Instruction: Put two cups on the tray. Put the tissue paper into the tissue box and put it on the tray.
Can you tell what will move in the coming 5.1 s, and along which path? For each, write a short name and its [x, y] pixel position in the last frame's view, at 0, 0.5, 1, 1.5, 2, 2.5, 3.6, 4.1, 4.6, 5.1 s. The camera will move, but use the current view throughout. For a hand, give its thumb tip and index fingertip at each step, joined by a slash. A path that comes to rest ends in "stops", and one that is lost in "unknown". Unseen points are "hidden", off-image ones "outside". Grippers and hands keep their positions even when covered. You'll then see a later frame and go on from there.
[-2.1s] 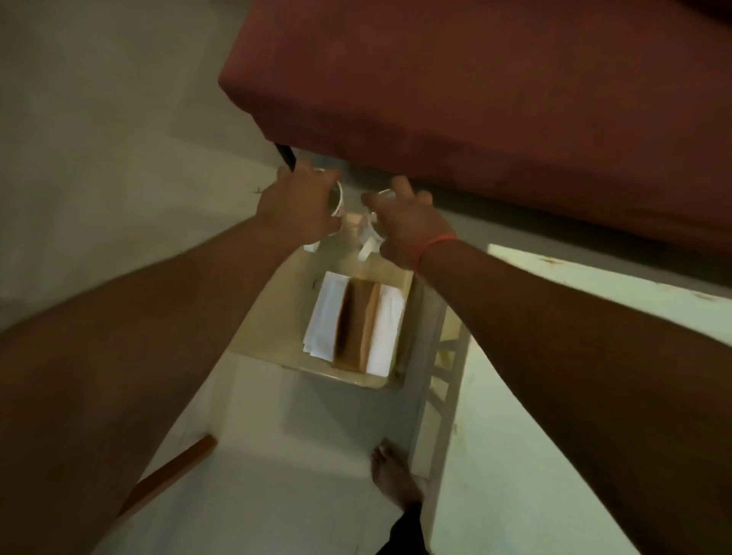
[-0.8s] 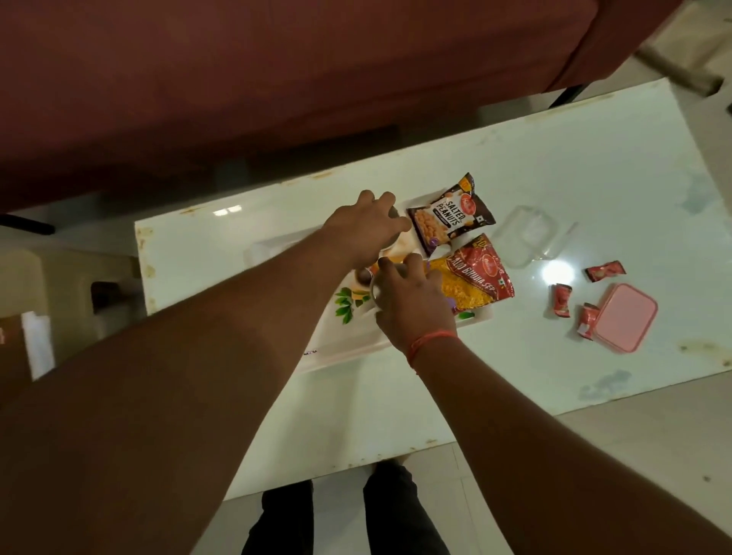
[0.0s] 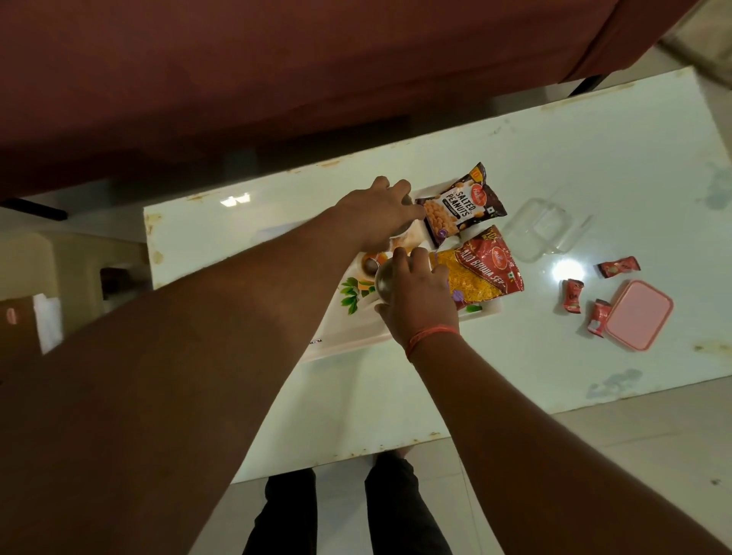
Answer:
white floral mug: [400, 216] [399, 219] [386, 221] [386, 221] [380, 225] [381, 223] hidden [386, 222] stops
brown wooden tissue holder: [17, 328] [17, 328] [17, 328] [17, 328] [17, 328] [17, 328] [13, 331] [83, 316] [297, 302] [308, 289]
left hand: [382, 242]/[418, 208] [374, 247]/[410, 216] [370, 261]/[395, 189] [270, 283]/[268, 224] [275, 283]/[268, 223] [272, 290]/[259, 233] outside outside/[30, 305] [229, 276]/[265, 281] [261, 268]/[294, 273]
right hand: [376, 308]/[399, 252] [370, 312]/[392, 258] [370, 324]/[409, 248] [377, 325]/[392, 260] [383, 248]/[364, 207] [382, 250]/[374, 210] outside [23, 343]/outside [281, 317]/[276, 286] [295, 302]/[289, 273]

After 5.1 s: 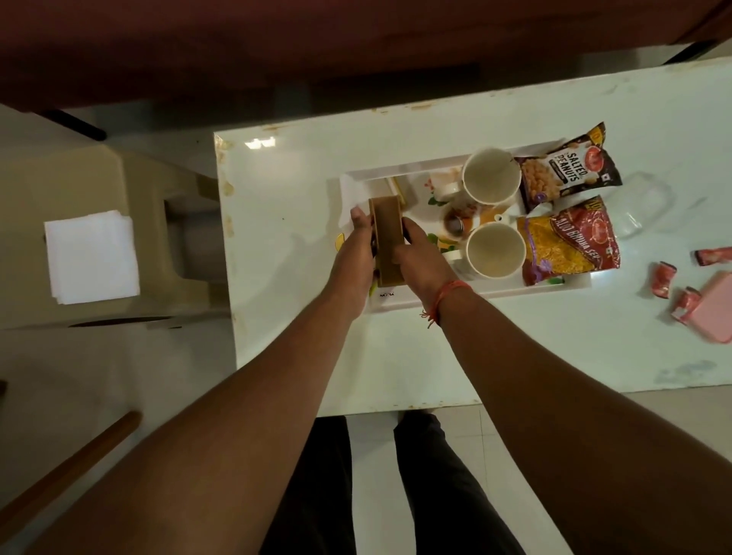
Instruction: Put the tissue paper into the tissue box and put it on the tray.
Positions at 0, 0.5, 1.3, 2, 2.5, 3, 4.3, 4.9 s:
stack of white tissue paper: [91, 257] [91, 257] [91, 255] [132, 273] [245, 267] [292, 273] [312, 244] [349, 240]
left hand: [359, 211]/[393, 221] [294, 228]/[313, 242] [60, 270]/[44, 279] [107, 291]/[95, 276] [211, 280]/[204, 256] [252, 281]/[251, 256] [325, 296]/[328, 267] [365, 331]/[351, 260]
right hand: [392, 251]/[382, 221] [378, 256]/[391, 211] [103, 251]/[143, 242] [159, 262]/[168, 264] [279, 264]/[283, 260] [322, 257]/[323, 242] [302, 258]/[316, 254] [343, 248]/[343, 242]

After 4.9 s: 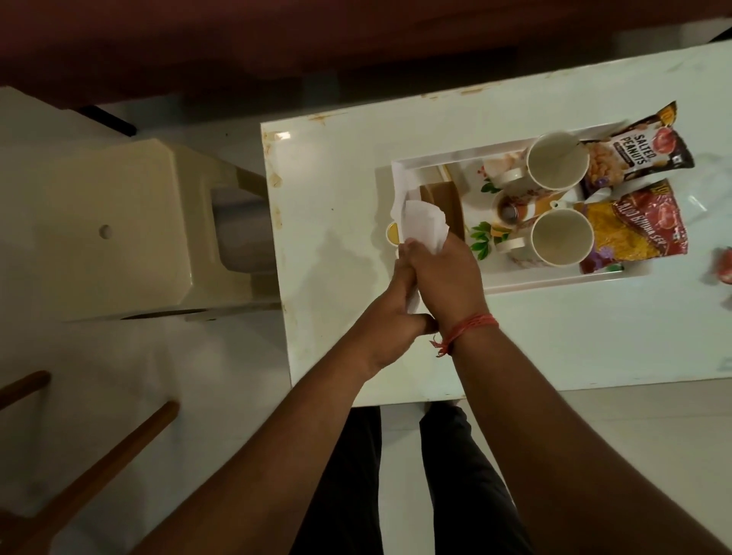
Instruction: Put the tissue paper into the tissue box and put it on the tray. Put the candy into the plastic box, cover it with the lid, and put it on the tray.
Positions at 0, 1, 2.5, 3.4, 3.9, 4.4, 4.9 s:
brown wooden tissue holder: [443, 206] [443, 206] [443, 237] [439, 234] [437, 227] stops
stack of white tissue paper: [422, 229] [459, 219] [453, 228] [447, 230] [446, 223] stops
left hand: [437, 321]/[417, 249] [450, 156]/[447, 138] [453, 150]/[429, 163] [442, 161]/[412, 154] [455, 296]/[421, 246] [569, 357]/[555, 294] outside/[724, 274]
right hand: [413, 237]/[411, 231] [462, 253]/[472, 252] [444, 272]/[483, 251] [441, 282]/[469, 262] [498, 318]/[529, 285] [562, 339]/[592, 300] outside

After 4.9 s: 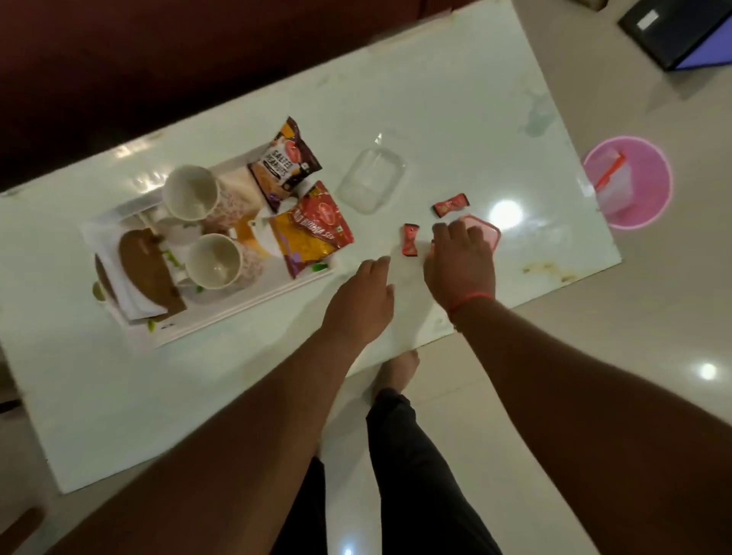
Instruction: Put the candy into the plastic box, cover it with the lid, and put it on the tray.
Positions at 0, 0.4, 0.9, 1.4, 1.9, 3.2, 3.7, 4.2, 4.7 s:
red wrapped candy: [409, 239] [420, 230] [378, 152] [373, 169] [373, 169] [373, 169] hidden hidden hidden
red wrapped candy: [451, 205] [442, 211] [410, 141] [389, 156] [389, 156] [389, 156] hidden hidden hidden
red wrapped candy: [434, 258] [434, 258] [434, 258] [434, 258] [426, 250] [390, 180] hidden hidden hidden
pink plastic lid: [480, 236] [480, 236] [480, 236] [480, 236] [480, 236] [457, 228] [406, 180] [390, 153] [395, 156]
clear plastic box: [375, 174] [375, 174] [375, 174] [375, 174] [375, 174] [375, 174] [375, 174] [375, 174] [389, 167]
left hand: [391, 283]/[383, 252] [429, 242]/[415, 215] [375, 159]/[365, 134] [366, 186]/[360, 163] [377, 226]/[377, 205] [450, 221]/[436, 215] [390, 158]/[387, 150] [365, 141]/[360, 119] [375, 140]/[371, 121]
right hand: [437, 258]/[440, 238] [465, 215]/[453, 197] [418, 145]/[419, 144] [423, 231]/[425, 211] [420, 252]/[422, 241] [456, 238]/[455, 233] [427, 193]/[430, 178] [408, 169]/[411, 152] [414, 173]/[419, 157]

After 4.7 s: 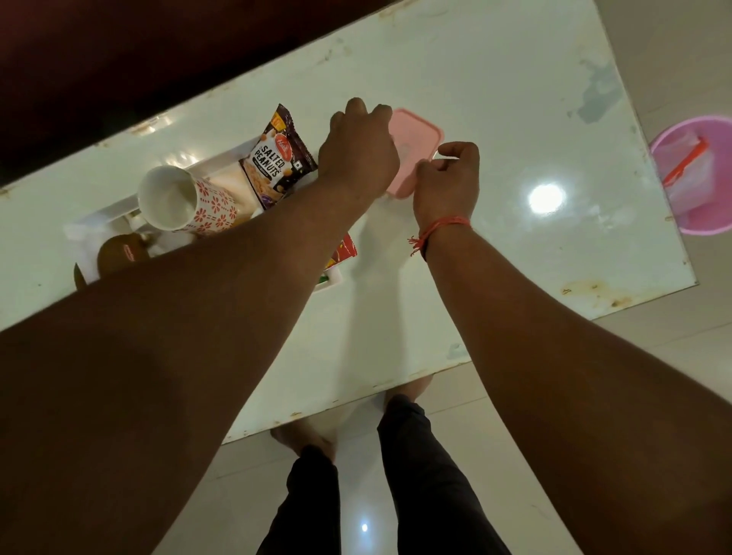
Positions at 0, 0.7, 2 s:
pink plastic lid: [408, 150] [402, 170] [384, 188]
clear plastic box: [403, 163] [399, 179] [385, 196]
left hand: [383, 131]/[380, 107] [371, 158]/[372, 145] [314, 173]/[300, 185]
right hand: [431, 172]/[438, 151] [444, 184]/[439, 162] [408, 170]/[419, 146]

